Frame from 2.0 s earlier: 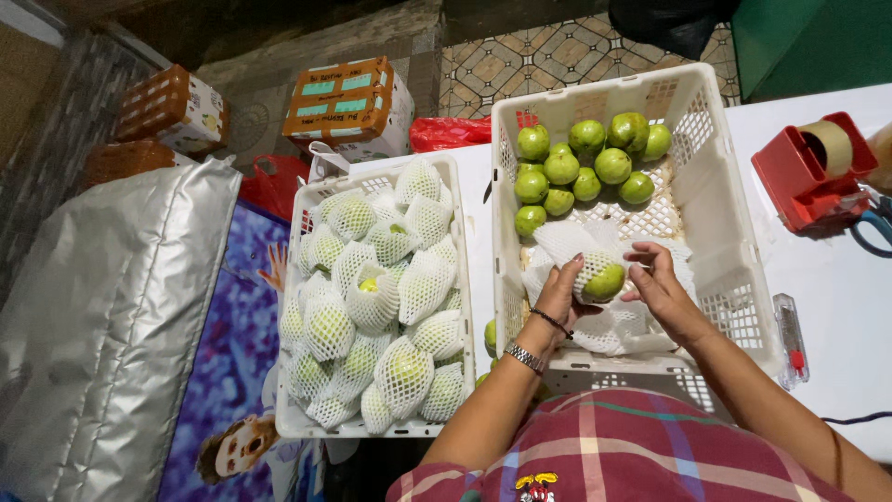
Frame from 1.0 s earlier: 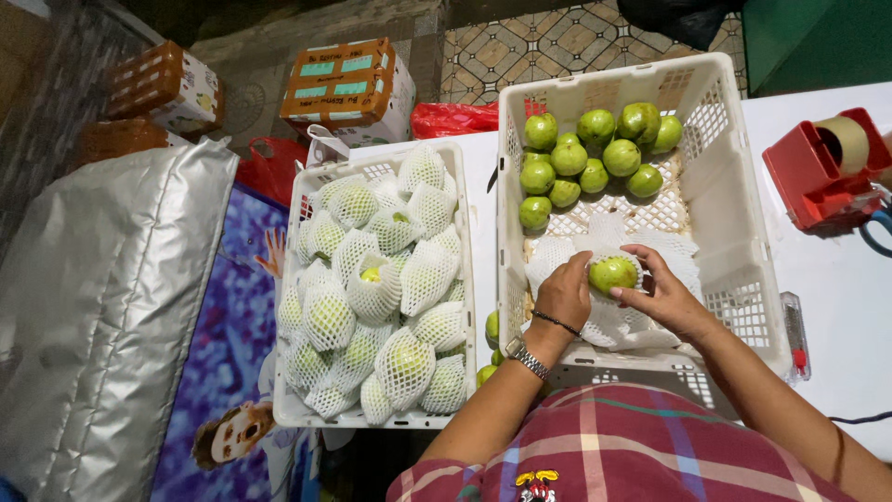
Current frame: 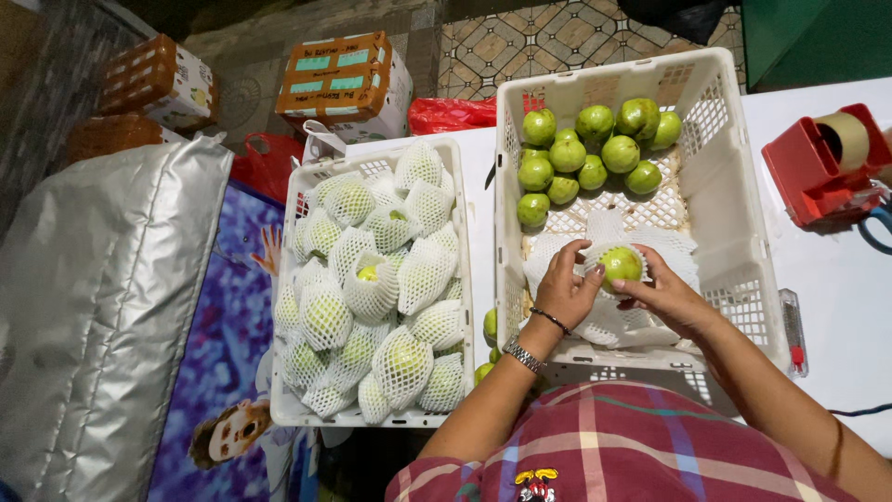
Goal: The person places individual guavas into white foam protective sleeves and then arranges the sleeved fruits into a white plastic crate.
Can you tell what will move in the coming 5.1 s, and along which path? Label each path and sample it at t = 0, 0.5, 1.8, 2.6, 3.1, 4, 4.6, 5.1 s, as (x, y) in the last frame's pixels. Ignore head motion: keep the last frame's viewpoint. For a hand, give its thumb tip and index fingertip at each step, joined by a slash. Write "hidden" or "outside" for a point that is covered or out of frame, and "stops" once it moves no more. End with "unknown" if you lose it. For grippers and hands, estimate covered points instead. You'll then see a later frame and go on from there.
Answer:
green guava: (620, 266) (622, 278) (623, 273) (625, 275) (620, 275) (620, 278) (611, 279) (422, 159)
white foam net sleeve: (610, 257) (621, 265) (614, 275) (619, 277) (617, 275) (614, 276) (605, 273) (415, 154)
left hand: (604, 270)/(591, 246) (602, 275)/(602, 269) (628, 310)/(604, 243) (615, 312)/(615, 244) (612, 313)/(608, 242) (618, 314)/(634, 268) (617, 315)/(620, 265) (449, 181)/(420, 141)
right hand: (612, 281)/(622, 249) (612, 286)/(621, 255) (626, 255)/(624, 266) (634, 264)/(623, 250) stops

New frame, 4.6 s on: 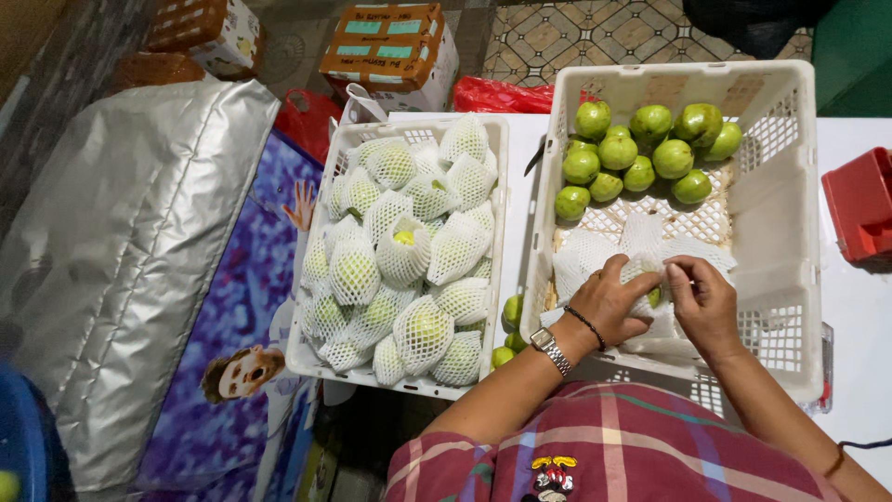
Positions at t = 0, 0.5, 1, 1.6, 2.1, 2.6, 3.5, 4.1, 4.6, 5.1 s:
green guava: (645, 287) (478, 133) (378, 224) (378, 299) (403, 301) (401, 299) (425, 292) (393, 306) stops
white foam net sleeve: (640, 280) (473, 128) (378, 229) (377, 299) (400, 299) (401, 299) (425, 292) (393, 306) (386, 312) (386, 312)
left hand: (644, 324)/(658, 274) (501, 161)/(481, 114) (402, 247)/(373, 204) (397, 328)/(380, 284) (426, 332)/(426, 292) (436, 329)/(422, 270) (447, 322)/(426, 267) (422, 327)/(389, 282) (543, 275)/(513, 219) (642, 260)/(646, 248)
right hand: (674, 268)/(669, 263) (677, 272)/(676, 260) (673, 275)/(669, 263) (673, 270)/(670, 263) (671, 273)/(667, 266) (674, 275)/(669, 266) (671, 275)/(667, 269) (670, 277)/(666, 272) (676, 275)/(671, 267) (720, 240)/(704, 235)

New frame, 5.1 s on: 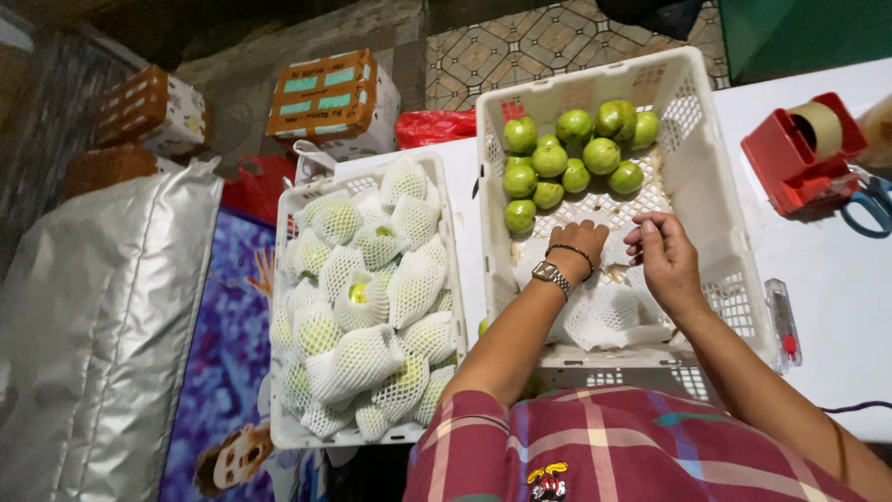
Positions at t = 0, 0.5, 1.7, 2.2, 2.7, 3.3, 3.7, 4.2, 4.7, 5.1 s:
green guava: (519, 180) (519, 180) (519, 180) (519, 180) (515, 168) (576, 212) (578, 229) (590, 236) (596, 243) (607, 237)
white foam net sleeve: (610, 248) (605, 232) (606, 239) (604, 232) (588, 251) (600, 270) (603, 268) (625, 248) (632, 247) (633, 238)
left hand: (597, 250)/(598, 238) (592, 228)/(589, 226) (590, 233)/(589, 232) (569, 209)/(566, 199) (527, 182)/(524, 165) (573, 203)/(562, 191) (570, 218)/(565, 209) (581, 218)/(583, 212) (608, 247)/(602, 223) (606, 229)/(590, 224)
right hand: (651, 221)/(638, 218) (647, 213)/(638, 220) (623, 232)/(621, 228) (630, 230)/(627, 219) (619, 227)/(610, 223) (609, 248)/(592, 238) (601, 243)/(593, 228) (616, 223)/(614, 212) (625, 220)/(623, 214) (635, 215)/(632, 210)

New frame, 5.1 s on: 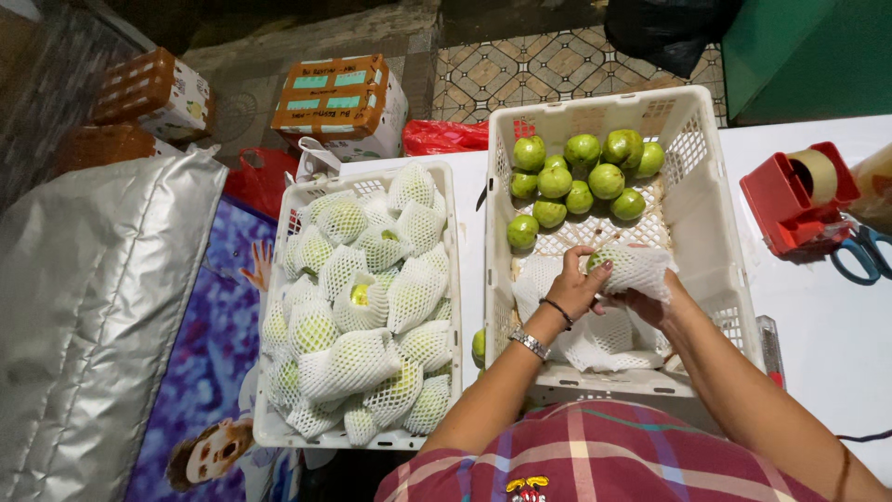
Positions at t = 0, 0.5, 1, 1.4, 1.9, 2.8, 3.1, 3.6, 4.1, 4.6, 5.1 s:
green guava: (608, 268) (610, 261) (609, 259) (597, 255) (598, 257) (600, 262) (603, 264) (603, 267) (599, 256) (580, 247) (441, 193)
white foam net sleeve: (631, 271) (624, 258) (610, 259) (593, 254) (596, 257) (598, 262) (602, 263) (602, 266) (599, 256) (576, 247) (439, 195)
left hand: (608, 261)/(592, 254) (600, 258)/(598, 266) (610, 280)/(590, 232) (618, 277)/(600, 246) (579, 252)/(589, 232) (592, 261)/(597, 249) (595, 265)/(600, 248) (597, 266)/(603, 257) (604, 259)/(586, 232) (612, 254)/(581, 242) (460, 215)/(410, 174)
right hand: (635, 248)/(633, 243) (643, 234)/(621, 238) (640, 231)/(630, 239) (621, 245)/(627, 245) (621, 241)/(629, 244) (624, 241)/(627, 245) (628, 243)/(628, 245) (627, 238)/(620, 241) (621, 245)/(619, 243) (616, 259)/(612, 248) (611, 262)/(608, 255)

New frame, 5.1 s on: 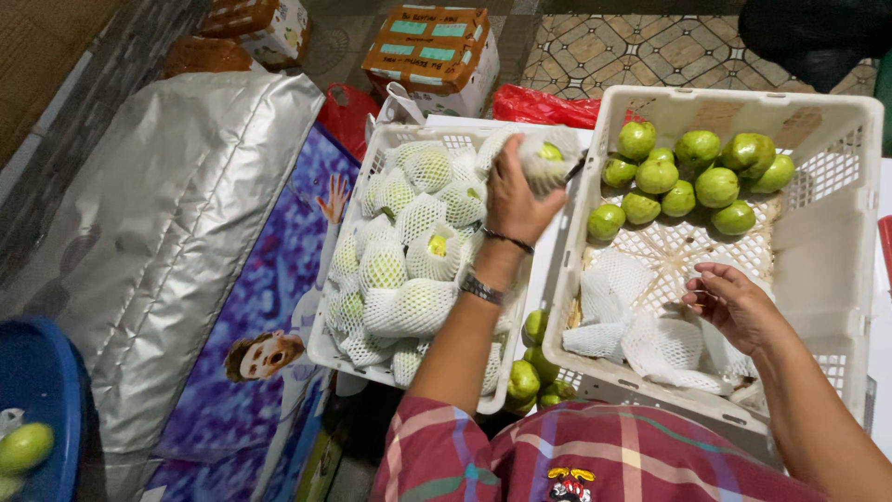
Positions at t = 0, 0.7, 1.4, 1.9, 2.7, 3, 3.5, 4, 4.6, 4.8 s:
green guava: (546, 160) (469, 156) (480, 158) stops
white foam net sleeve: (544, 162) (469, 156) (480, 158) stops
green guava: (605, 222) (605, 222) (605, 222) (605, 222) (605, 222) (605, 222) (609, 211) (615, 231) (663, 279) (692, 304)
white foam net sleeve: (610, 286) (610, 286) (610, 286) (644, 292) (708, 302) (697, 340) (687, 350) (702, 327) (730, 269) (720, 270)
left hand: (558, 187)/(519, 134) (486, 188)/(483, 136) (619, 224)/(632, 213) (625, 282)/(631, 264) (700, 288)/(677, 297) (685, 258)/(668, 255) (608, 234)/(617, 205) (613, 248)/(600, 220) (656, 289)/(657, 262) (692, 328)/(685, 278)
right hand: (701, 274)/(698, 266) (704, 270)/(699, 265) (721, 270)/(716, 268) (741, 271)/(735, 270) (719, 276)/(716, 273) (688, 297)/(682, 299) (639, 327)/(649, 320) (661, 299)/(665, 287) (722, 257)/(722, 254) (725, 256)/(722, 257)

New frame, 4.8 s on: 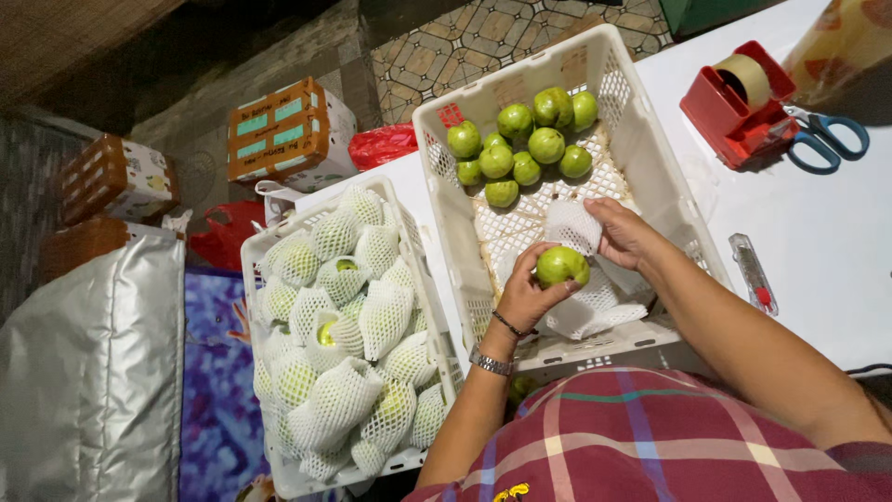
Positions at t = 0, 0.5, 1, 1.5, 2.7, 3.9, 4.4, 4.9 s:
green guava: (562, 268) (554, 261) (563, 269) (554, 265) (530, 261) (539, 259) (531, 265) (525, 264)
white foam net sleeve: (571, 226) (549, 230) (548, 242) (552, 236) (531, 247) (537, 245) (532, 255) (533, 255)
left hand: (574, 286)/(553, 244) (565, 272)/(542, 240) (574, 281)/(554, 244) (563, 265)/(550, 245) (549, 260)/(514, 254) (553, 254)/(522, 236) (549, 255)/(524, 243) (536, 252)/(517, 244)
right hand: (584, 202)/(585, 202) (561, 233)/(566, 219) (558, 237)/(563, 248) (563, 237)/(564, 245) (545, 253)/(554, 255) (551, 262)/(542, 228) (548, 248)/(536, 243) (537, 278)/(529, 235)

